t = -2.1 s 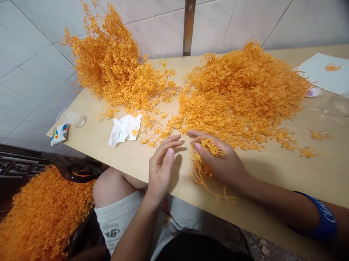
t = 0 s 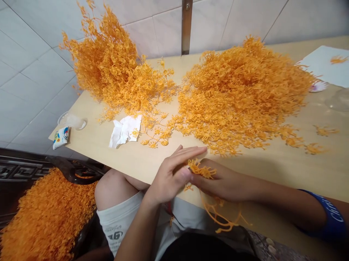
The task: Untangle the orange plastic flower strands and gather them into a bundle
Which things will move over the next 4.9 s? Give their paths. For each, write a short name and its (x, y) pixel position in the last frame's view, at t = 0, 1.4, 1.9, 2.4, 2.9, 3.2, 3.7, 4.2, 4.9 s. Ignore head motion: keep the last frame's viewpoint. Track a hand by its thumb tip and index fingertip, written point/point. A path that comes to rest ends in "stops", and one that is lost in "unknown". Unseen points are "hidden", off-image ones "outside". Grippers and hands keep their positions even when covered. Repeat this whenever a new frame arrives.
orange plastic flower sprig: (204, 181) (203, 205) (203, 204) (204, 217) (198, 193) (206, 154) (197, 168) (185, 173) (188, 158)
left hand: (195, 168)/(209, 149) (200, 172)/(214, 170) (183, 149)/(181, 135) (195, 156)/(202, 139) (155, 141)/(167, 131) (166, 147)/(179, 135) (179, 152)/(182, 161) (160, 155)/(168, 153) (185, 154)/(176, 143)

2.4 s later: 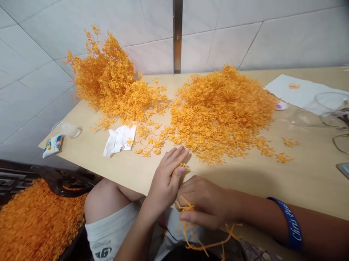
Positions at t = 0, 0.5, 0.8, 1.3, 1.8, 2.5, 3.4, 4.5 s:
orange plastic flower sprig: (191, 225) (187, 202) (194, 164) (185, 178) (175, 182) (178, 168) (181, 170) (175, 175)
left hand: (184, 166)/(190, 150) (148, 152)/(159, 142) (158, 157)/(170, 146) (169, 162)/(173, 171) (152, 164)/(159, 163) (175, 164)/(168, 154) (179, 165)/(176, 151) (175, 169)/(178, 168)
right hand: (180, 221)/(192, 220) (172, 181)/(167, 190) (192, 142)/(182, 148) (184, 155)/(182, 173) (178, 168)/(190, 181) (183, 157)/(188, 152) (182, 159)/(179, 157) (175, 174)/(181, 184)

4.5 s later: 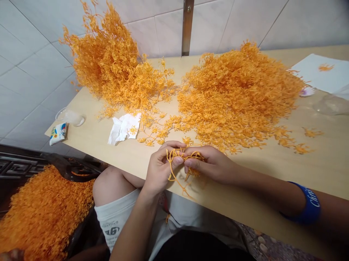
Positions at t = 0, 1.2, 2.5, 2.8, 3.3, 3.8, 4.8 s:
orange plastic flower sprig: (183, 162) (220, 182) (197, 153) (193, 155) (189, 157) (189, 149) (190, 154)
left hand: (183, 157)/(186, 155) (178, 147)/(182, 135) (197, 164)/(193, 137) (184, 152)/(193, 150) (175, 149)/(178, 144) (172, 147)/(172, 135) (186, 151)/(186, 154)
right hand: (183, 161)/(188, 172) (207, 186)/(196, 183) (189, 156)/(196, 156) (190, 154)/(195, 157) (191, 150)/(192, 153) (192, 145)/(192, 142) (192, 152)/(191, 152)

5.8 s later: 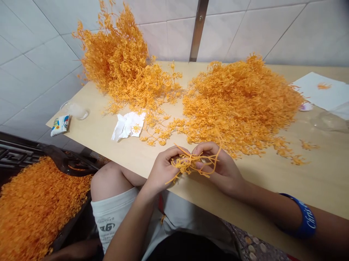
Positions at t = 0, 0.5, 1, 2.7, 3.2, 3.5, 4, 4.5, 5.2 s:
orange plastic flower sprig: (191, 162) (193, 158) (192, 159) (203, 166) (295, 161) outside (252, 133) (250, 166) (287, 131)
left hand: (196, 162)/(193, 161) (188, 154)/(192, 155) (185, 154)/(190, 153) (186, 149)/(191, 146) (252, 215)/(235, 163) unknown
right hand: (195, 162)/(196, 159) (194, 155)/(195, 150) (190, 158)/(196, 158) (200, 165)/(203, 175) (307, 126)/(271, 157) unknown

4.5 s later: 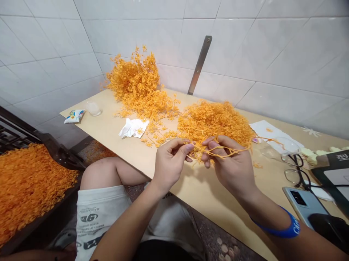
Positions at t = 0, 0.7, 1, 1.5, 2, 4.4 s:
orange plastic flower sprig: (206, 151) (223, 136) (218, 145) (217, 150) (215, 150) hidden
left hand: (197, 143)/(194, 148) (209, 139)/(208, 130) (229, 156)/(208, 147) (192, 142)/(204, 145) (196, 151)/(194, 138) (87, 160)/(85, 157)
right hand: (206, 142)/(201, 146) (234, 124)/(229, 129) (220, 129)/(222, 139) (209, 139)/(209, 147) (207, 142)/(202, 141) unknown

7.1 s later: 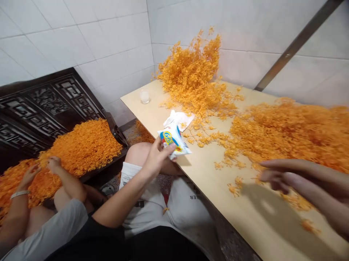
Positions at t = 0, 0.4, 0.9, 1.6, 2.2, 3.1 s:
white and blue snack packet: (173, 141) (254, 165) (249, 163) (253, 160) (258, 164) (248, 161)
left hand: (176, 144)/(172, 137) (236, 157)/(236, 157) (248, 165)/(240, 167) (238, 166)/(248, 165) (246, 171)/(243, 163) (240, 170)/(229, 166)

